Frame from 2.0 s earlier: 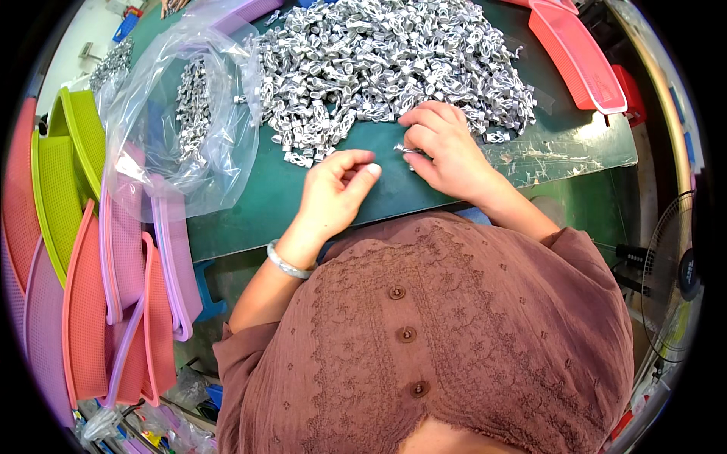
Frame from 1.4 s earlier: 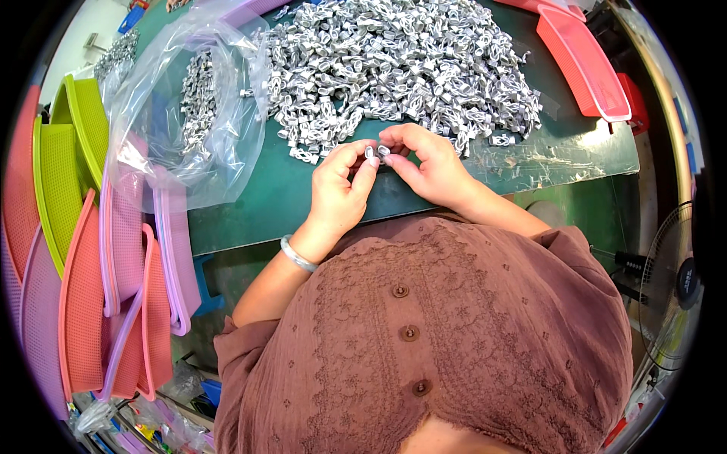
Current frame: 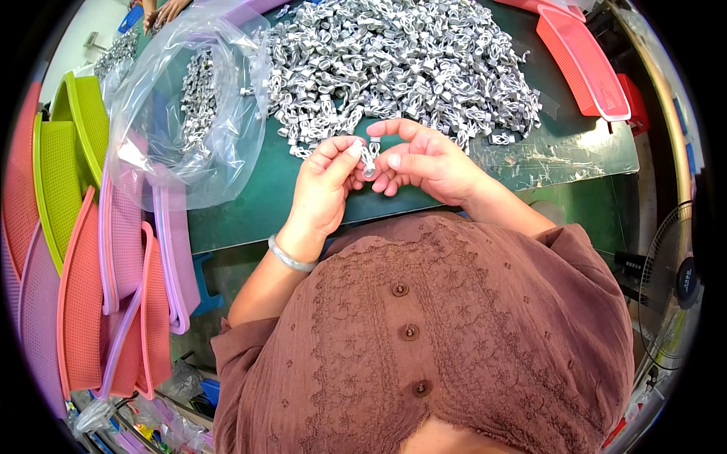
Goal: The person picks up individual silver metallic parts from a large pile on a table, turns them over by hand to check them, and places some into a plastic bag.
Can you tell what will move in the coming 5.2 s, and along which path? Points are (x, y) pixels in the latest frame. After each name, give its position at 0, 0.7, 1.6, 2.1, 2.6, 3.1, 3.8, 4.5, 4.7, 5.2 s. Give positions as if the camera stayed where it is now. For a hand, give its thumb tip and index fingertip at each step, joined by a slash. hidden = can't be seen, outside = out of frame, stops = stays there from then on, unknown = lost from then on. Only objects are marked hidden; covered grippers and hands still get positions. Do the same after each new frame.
small silver metal part: (367, 161) (354, 164) (347, 172) (348, 182) (346, 185) hidden hidden hidden hidden hidden
small silver metal part: (375, 146) (375, 146) (373, 157) (362, 159) (363, 154) (363, 151) (371, 152) (535, 121) (570, 123) hidden
left hand: (355, 147)/(361, 143) (342, 147)/(350, 136) (374, 169)/(370, 164) (360, 151)/(359, 164) (355, 148)/(358, 159) (357, 145)/(355, 157) (367, 145)/(364, 158) (363, 162)/(371, 162) stops
right hand: (391, 156)/(371, 135) (391, 152)/(387, 121) (383, 161)/(372, 135) (388, 153)/(371, 135) (387, 154)/(371, 140) (387, 149)/(371, 142) (384, 155)/(375, 143) (538, 133)/(533, 121) (572, 132)/(570, 128) (600, 89)/(601, 82)

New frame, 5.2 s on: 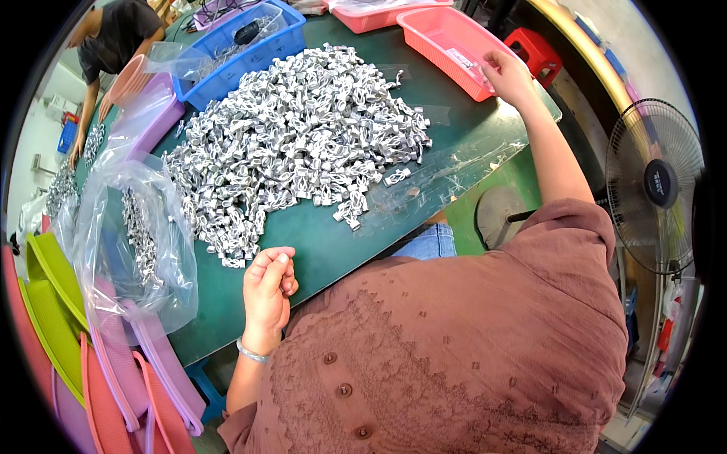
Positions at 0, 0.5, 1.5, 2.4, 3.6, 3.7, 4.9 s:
small silver metal part: hidden hidden (292, 237) (287, 242) (286, 244) (283, 249) (273, 257)
left hand: (282, 256)/(289, 254) (281, 257)/(287, 255) (284, 244)/(285, 228) (280, 239)/(283, 244) (267, 238)/(284, 235) (264, 239)/(281, 240) (301, 249)/(289, 242)
right hand: (484, 66)/(484, 58) (399, 119)/(389, 105) (299, 237)/(292, 225) (297, 239)/(288, 223) (297, 243)/(289, 220) (304, 222)/(297, 208) (300, 243)/(265, 229)

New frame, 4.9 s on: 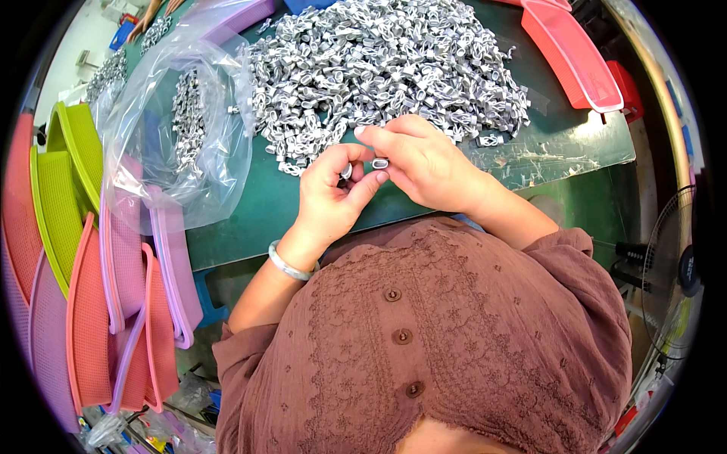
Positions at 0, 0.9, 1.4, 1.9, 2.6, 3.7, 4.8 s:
small silver metal part: (379, 163) (362, 167) (365, 163) (349, 180) hidden hidden hidden
left hand: (381, 174)/(371, 163) (356, 154)/(357, 168) (352, 152)/(367, 150) (341, 152)/(354, 156) (367, 166)/(365, 151) (373, 162)/(372, 163) (361, 154)/(363, 164)
right hand: (385, 166)/(360, 136) (382, 157)/(367, 150) (372, 178)/(368, 142) (418, 117)/(417, 104) (411, 120)/(411, 109) (385, 160)/(375, 136) (385, 157)/(368, 151)

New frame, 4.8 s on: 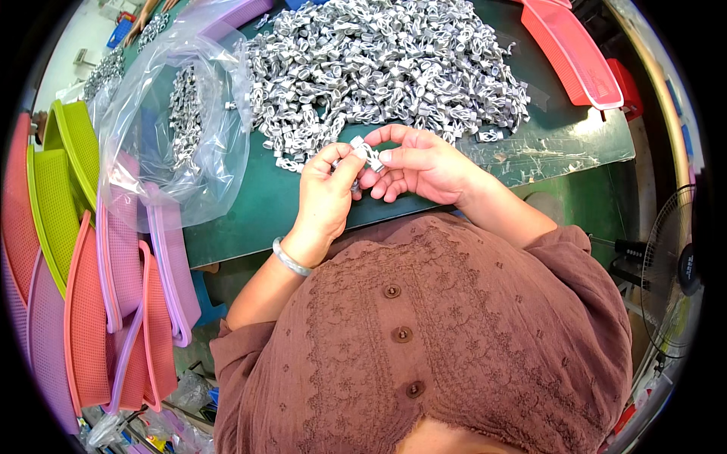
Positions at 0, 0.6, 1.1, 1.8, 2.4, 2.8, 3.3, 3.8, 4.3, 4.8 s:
small silver metal part: hidden hidden hidden hidden (384, 122) (370, 147) (361, 152) (362, 146) (351, 162) (348, 177)
left hand: (359, 149)/(361, 159) (362, 153)/(374, 152) (352, 153)/(357, 158) (193, 128)/(179, 121) (354, 152)/(350, 131) (378, 157)/(370, 141) (347, 138)/(366, 150) (346, 142)/(365, 132) (336, 146)/(355, 146) (348, 153)/(356, 146)
right hand: (384, 152)/(367, 146) (376, 166)/(371, 138) (378, 175)/(368, 149) (399, 111)/(410, 87) (392, 128)/(393, 118) (376, 161)/(383, 147) (385, 145)/(369, 149) (378, 160)/(377, 143) (393, 115)/(394, 102) (411, 68)/(403, 60)

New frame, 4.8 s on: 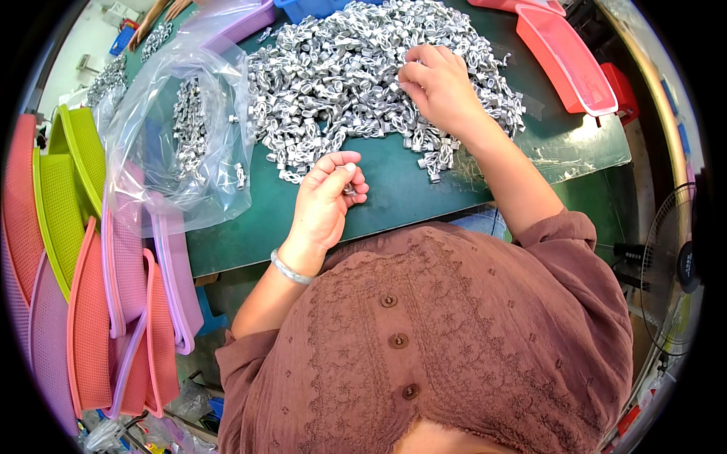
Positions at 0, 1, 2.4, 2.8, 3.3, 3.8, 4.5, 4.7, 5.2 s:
small silver metal part: (349, 188) (336, 170) hidden hidden hidden hidden hidden hidden hidden
small silver metal part: hidden (367, 146) (343, 168) (351, 170) (345, 171) hidden hidden hidden hidden
small silver metal part: hidden hidden hidden hidden hidden (358, 150) (365, 164) (360, 159) (355, 162)
left hand: (348, 165)/(356, 159) (373, 157)/(365, 138) (334, 157)/(351, 158) (341, 166)/(353, 152) (351, 170)/(352, 152) (349, 150)/(353, 143) (364, 169)/(364, 157) (360, 168)/(359, 158) (347, 156)/(354, 167)
right hand: (408, 82)/(401, 74) (387, 136)/(380, 130) (391, 130)/(391, 114) (389, 112)/(388, 99) (384, 102)/(385, 95) (373, 169)/(374, 159) (374, 170)/(377, 163) (374, 172)/(375, 164) (381, 162)/(371, 153)

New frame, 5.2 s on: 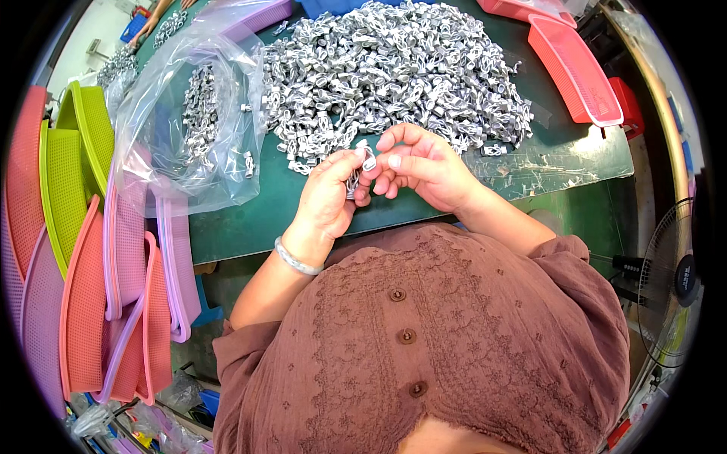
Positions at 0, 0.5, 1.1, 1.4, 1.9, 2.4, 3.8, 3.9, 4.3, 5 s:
small silver metal part: (367, 157) (369, 156) (355, 165) (357, 164) hidden hidden hidden hidden hidden hidden
small silver metal part: hidden hidden hidden hidden (375, 134) (368, 154) (296, 149) (251, 135) hidden hidden
left hand: (359, 150)/(365, 162) (357, 152)/(372, 149) (344, 155)/(365, 156) (352, 163)/(361, 147) (374, 155)/(363, 134) (357, 141)/(359, 157) (278, 131)/(296, 126) (233, 126)/(246, 114) (200, 119)/(186, 115) (335, 153)/(335, 137)
right hand: (393, 157)/(384, 149) (378, 172)/(383, 151) (413, 77)/(406, 65) (410, 74)/(402, 68) (381, 138)/(376, 135) (382, 136)/(374, 139) (383, 167)/(380, 149) (392, 153)/(389, 139) (403, 104)/(402, 87) (378, 90)/(382, 75)

